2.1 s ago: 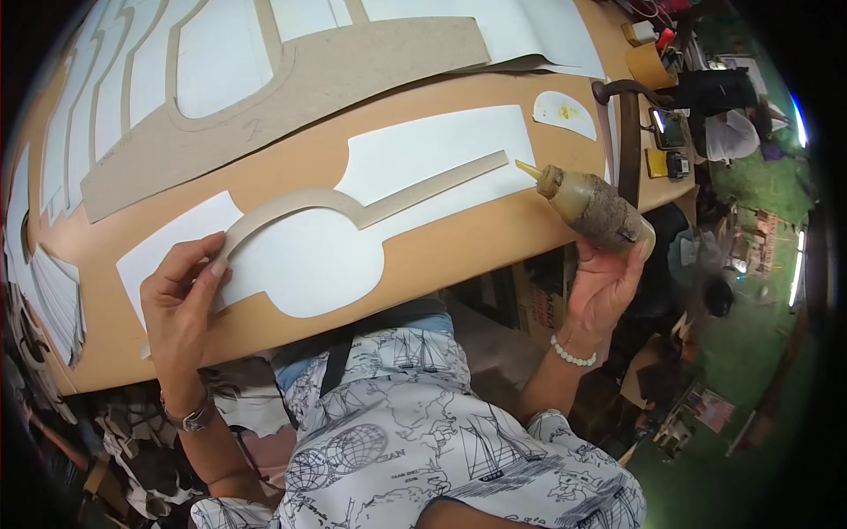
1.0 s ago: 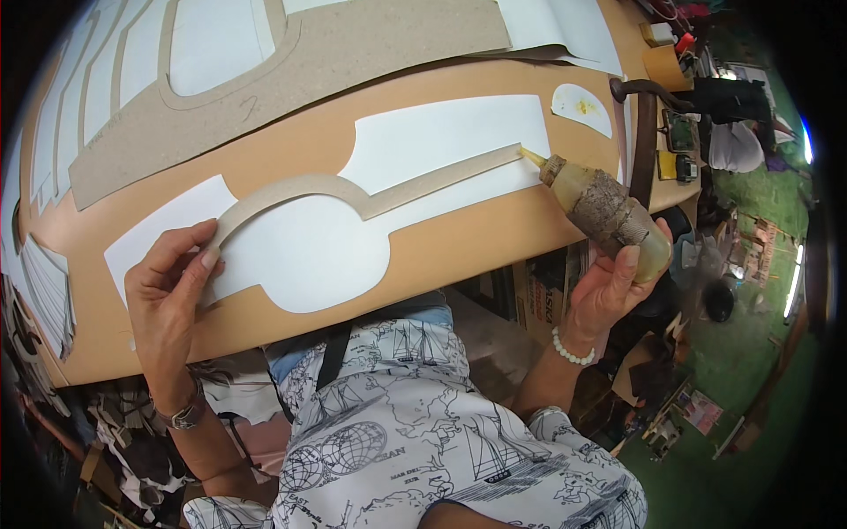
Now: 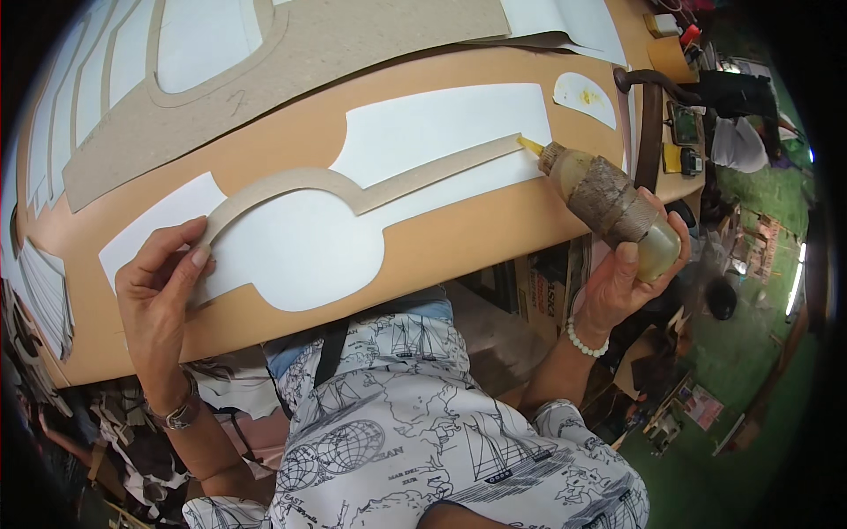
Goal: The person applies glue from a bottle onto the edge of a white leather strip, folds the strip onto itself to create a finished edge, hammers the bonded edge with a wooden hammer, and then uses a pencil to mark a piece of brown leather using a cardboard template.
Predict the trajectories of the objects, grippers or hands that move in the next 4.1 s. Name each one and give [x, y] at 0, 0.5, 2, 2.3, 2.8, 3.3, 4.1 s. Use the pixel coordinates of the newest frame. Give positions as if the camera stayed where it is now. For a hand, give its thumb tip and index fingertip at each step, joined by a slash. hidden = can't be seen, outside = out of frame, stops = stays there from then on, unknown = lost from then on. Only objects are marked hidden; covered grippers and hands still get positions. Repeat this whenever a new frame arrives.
glue bottle with yellow nozzle: [610, 206] [564, 224] [580, 232] [566, 232] [560, 233] [577, 216] [565, 233]
narrow beige strip with a curved middle: [271, 184] [274, 183] [359, 126] stops
left hand: [198, 252]/[200, 224] [198, 254]/[198, 225] [203, 210]/[183, 168] [139, 291]/[112, 270] [142, 297]/[114, 283] outside [166, 306]/[135, 276]
right hand: [627, 242]/[675, 214] [586, 272]/[643, 235] [609, 278]/[615, 242] [590, 268]/[602, 249] [575, 267]/[602, 252] [619, 269]/[613, 227] [582, 268]/[605, 254]

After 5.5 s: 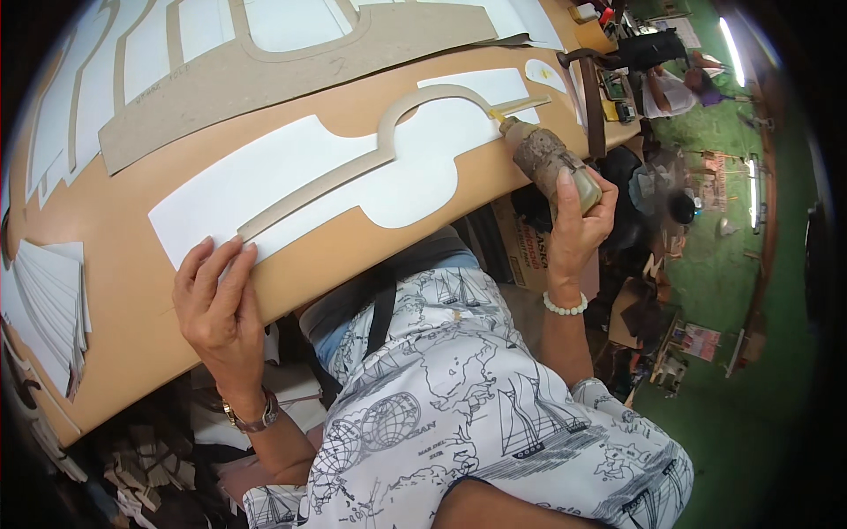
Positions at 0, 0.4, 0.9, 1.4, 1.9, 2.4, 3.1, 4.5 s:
glue bottle with yellow nozzle: [548, 163] [547, 162] [539, 155] [529, 141] [513, 132] [487, 137] [471, 155] [354, 264]
left hand: [235, 276]/[243, 247] [244, 283]/[252, 250] [251, 287]/[259, 246] [252, 287]/[259, 250] [235, 300]/[251, 256] [225, 299]/[236, 258] [223, 298]/[235, 257] [254, 271]/[199, 222]
right hand: [562, 173]/[579, 170] [545, 174]/[581, 167] [534, 171]/[573, 157] [523, 159]/[563, 142] [514, 158]/[553, 135] [496, 169]/[533, 132] [490, 192]/[520, 136] [393, 299]/[405, 235]

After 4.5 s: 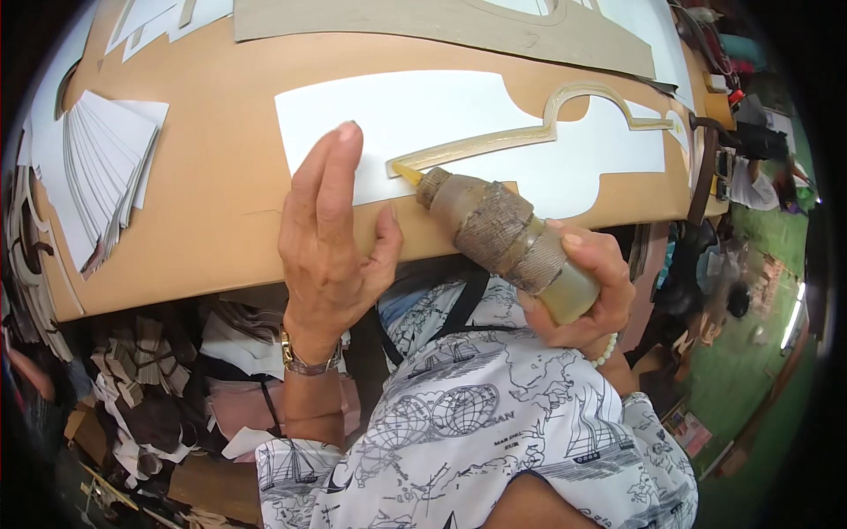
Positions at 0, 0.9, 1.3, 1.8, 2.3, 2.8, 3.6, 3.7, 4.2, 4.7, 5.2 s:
glue bottle with yellow nozzle: [504, 239] [692, 190] [681, 195] [677, 187] [685, 187] stops
narrow beige strip with a curved middle: [588, 87] [588, 87] [588, 87] [588, 87] [588, 87] [584, 75] [649, 56] [614, 91] [525, 140] [519, 144] [499, 142]
right hand: [513, 287]/[566, 232] [692, 219]/[674, 182] [690, 224]/[675, 191] [680, 207]/[690, 204] [606, 104]/[616, 66] [628, 109]/[645, 72] [503, 209]/[511, 167] [502, 211]/[508, 170] [496, 215]/[498, 172] [493, 231]/[497, 188] [496, 226]/[497, 183]

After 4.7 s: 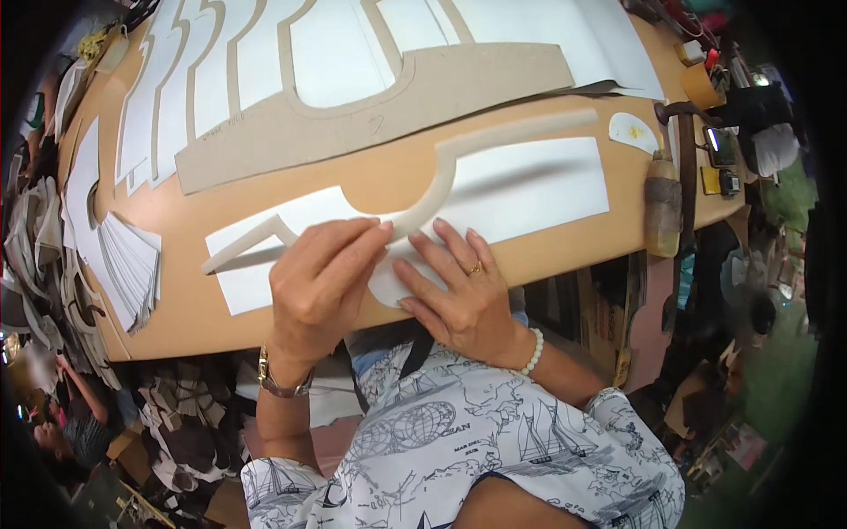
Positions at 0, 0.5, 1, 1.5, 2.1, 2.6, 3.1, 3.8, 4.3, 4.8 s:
narrow beige strip with a curved middle: [384, 233] [359, 238] [401, 253] [404, 240] [408, 236] [410, 236] [408, 232] [435, 220] [428, 227] [417, 227]
left hand: [368, 249]/[378, 225] [354, 253]/[354, 231] [388, 270]/[404, 251] [391, 262]/[414, 239] [393, 260]/[418, 232] [390, 261]/[417, 233] [391, 259]/[413, 232] [421, 252]/[429, 228] [415, 255]/[425, 231] [396, 254]/[420, 230]
right hand: [408, 302]/[403, 264] [411, 298]/[401, 261] [554, 270]/[564, 237] [620, 217]/[613, 196] [562, 204]/[569, 176] [551, 204]/[561, 170] [549, 200]/[561, 165] [570, 190]/[571, 156] [570, 192]/[571, 157] [551, 200]/[567, 166]

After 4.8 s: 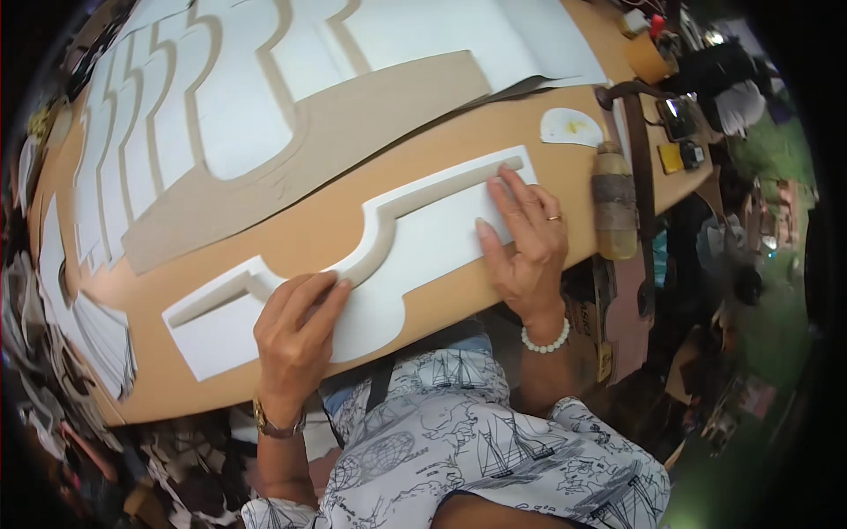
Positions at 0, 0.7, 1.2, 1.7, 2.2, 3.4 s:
narrow beige strip with a curved middle: [344, 278] [334, 283] [339, 287] [337, 285] [341, 285] [373, 266]
right hand: [481, 224]/[494, 184] [480, 222]/[510, 171] [487, 221]/[517, 166] [487, 220]/[505, 172] [498, 209]/[500, 171] [388, 270]/[406, 203]

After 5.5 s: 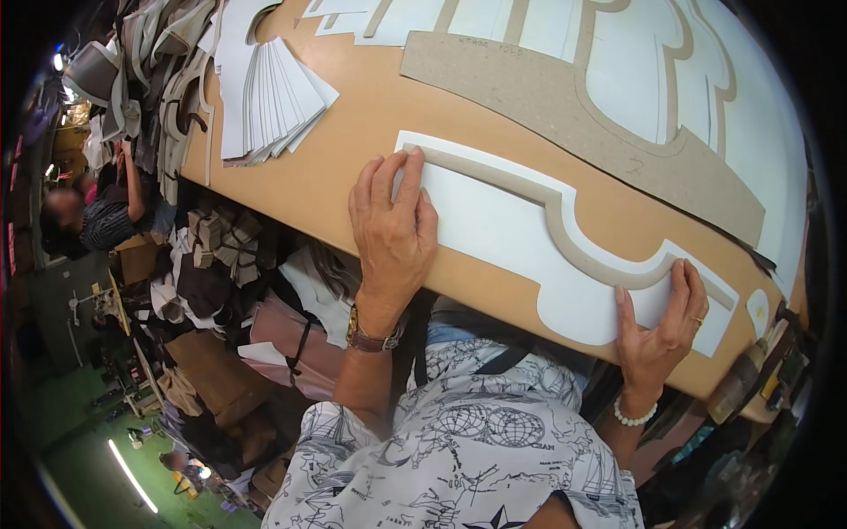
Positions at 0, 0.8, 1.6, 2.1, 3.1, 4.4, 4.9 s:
left hand: [418, 197]/[415, 151] [412, 194]/[409, 153] [440, 198]/[444, 154] [490, 213]/[495, 162] [545, 275]/[568, 214] [622, 257]/[655, 250] [591, 236]/[644, 217]

